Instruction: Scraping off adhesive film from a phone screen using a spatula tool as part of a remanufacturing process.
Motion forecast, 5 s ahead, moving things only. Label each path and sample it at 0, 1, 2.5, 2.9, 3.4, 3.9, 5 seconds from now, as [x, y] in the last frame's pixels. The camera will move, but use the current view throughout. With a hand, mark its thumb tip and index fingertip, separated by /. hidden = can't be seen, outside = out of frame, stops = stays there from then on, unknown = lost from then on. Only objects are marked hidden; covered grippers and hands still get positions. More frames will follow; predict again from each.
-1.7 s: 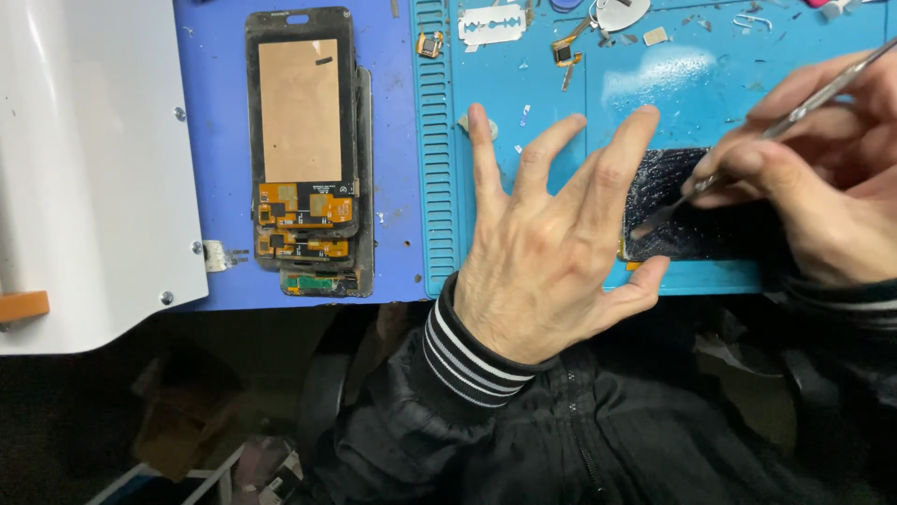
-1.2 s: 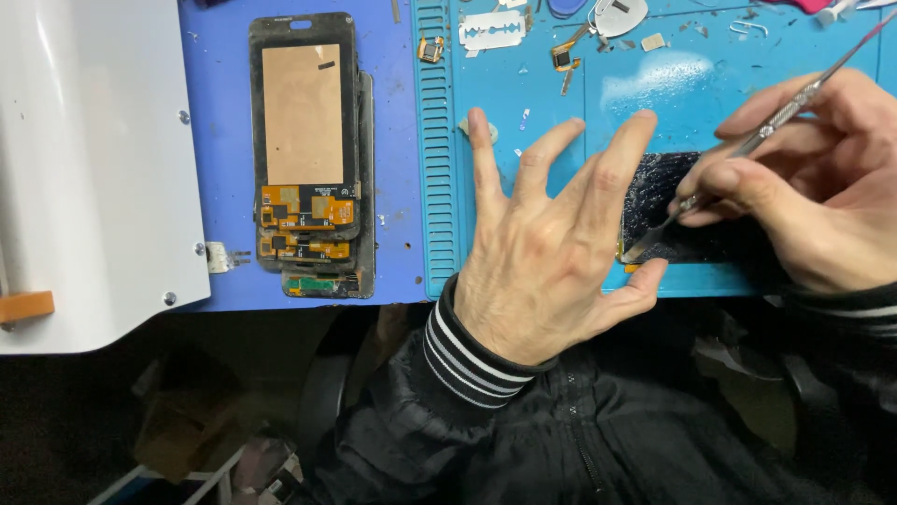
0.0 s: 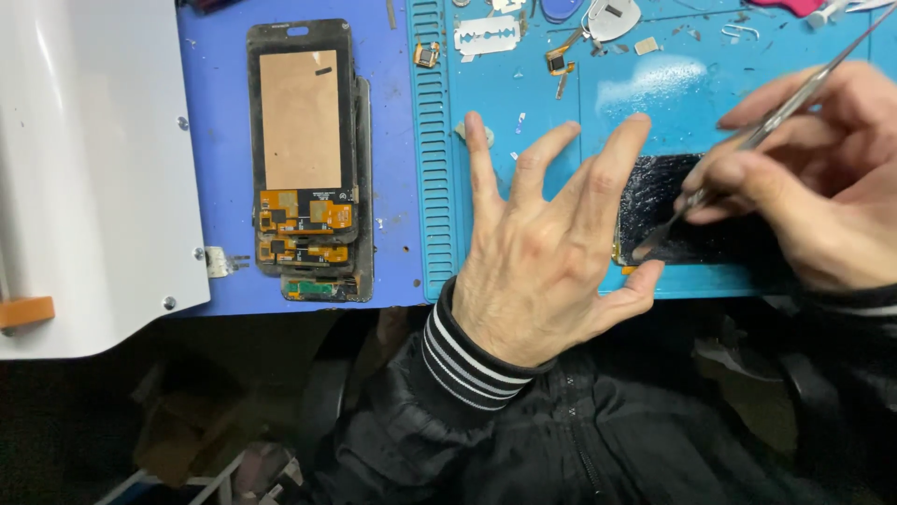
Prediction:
metal spatula tool: [751, 142] [779, 142] [804, 153] [823, 136] [822, 160] [867, 245] [880, 259]
left hand: [657, 260]/[635, 122] [661, 257]/[635, 123] [661, 264]/[632, 135] [660, 259]/[629, 129] [667, 261]/[632, 131] [674, 266]/[648, 130] [673, 263]/[662, 165]
right hand: [715, 138]/[741, 108] [742, 145]/[766, 111] [792, 139]/[818, 112] [785, 149]/[817, 121] [808, 149]/[842, 126] outside/[874, 236] outside

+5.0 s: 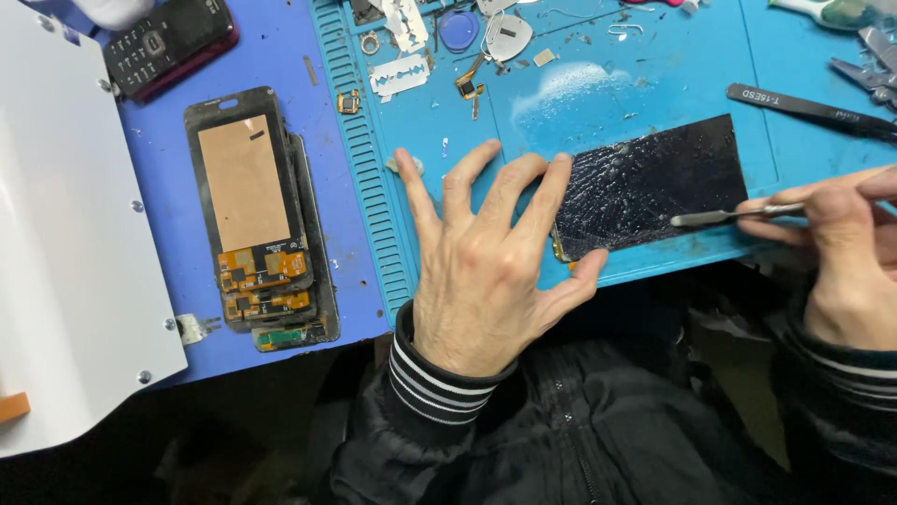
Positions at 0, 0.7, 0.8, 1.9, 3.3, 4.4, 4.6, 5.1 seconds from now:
metal spatula tool: [788, 209] [787, 210] [775, 215] [781, 211] [813, 219] [808, 214] [788, 222] [848, 198]
right hand: [802, 181]/[830, 181] [801, 179]/[834, 186] [792, 179]/[819, 188] [795, 182]/[823, 188] [863, 178]/[852, 195] [843, 187]/[848, 193] [813, 187]/[842, 189] [895, 169]/[852, 188]

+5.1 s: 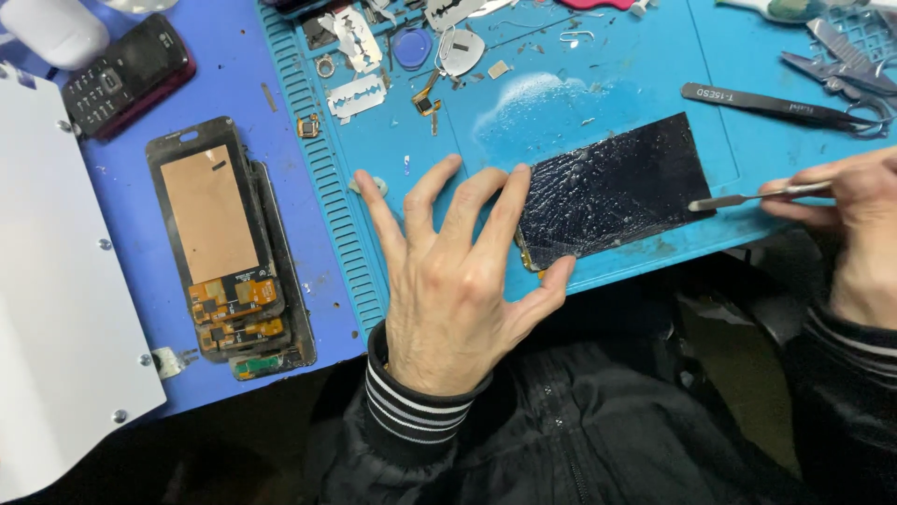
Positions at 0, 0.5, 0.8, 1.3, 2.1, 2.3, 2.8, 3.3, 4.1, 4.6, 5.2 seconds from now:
metal spatula tool: [810, 188] [792, 200] [799, 204] [743, 212] [841, 172] [842, 169] [796, 177] [789, 165] [742, 201] [774, 159] [736, 164]
right hand: [851, 158]/[813, 178] [821, 170]/[801, 189] [823, 177]/[792, 193] [765, 175]/[773, 190] [856, 143]/[845, 158] [853, 142]/[858, 155] [842, 122]/[850, 133] [807, 137]/[811, 150] [775, 142]/[782, 157] [768, 140]/[767, 167] [733, 145]/[762, 145]

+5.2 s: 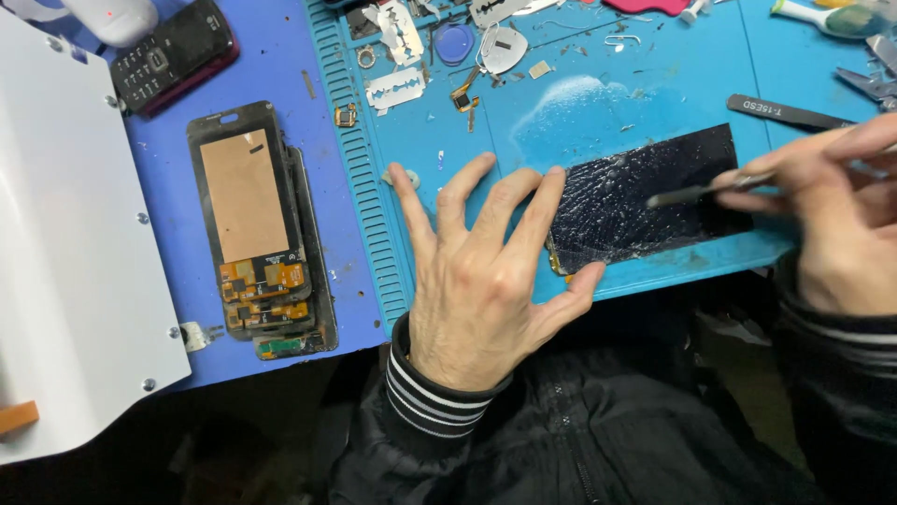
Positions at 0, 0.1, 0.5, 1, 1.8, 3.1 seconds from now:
metal spatula tool: [776, 175] [746, 201] [754, 160] [709, 192] [726, 168] [743, 164]
left hand: [595, 259]/[555, 176] [592, 260]/[552, 177] [595, 265]/[542, 152] [595, 264]/[540, 148] [599, 271]/[542, 155] [605, 276]/[547, 162]
right hand: [776, 156]/[806, 157] [755, 159]/[792, 159] [741, 141]/[774, 145] [707, 161]/[734, 163] [753, 126]/[765, 139] [773, 124]/[806, 124]

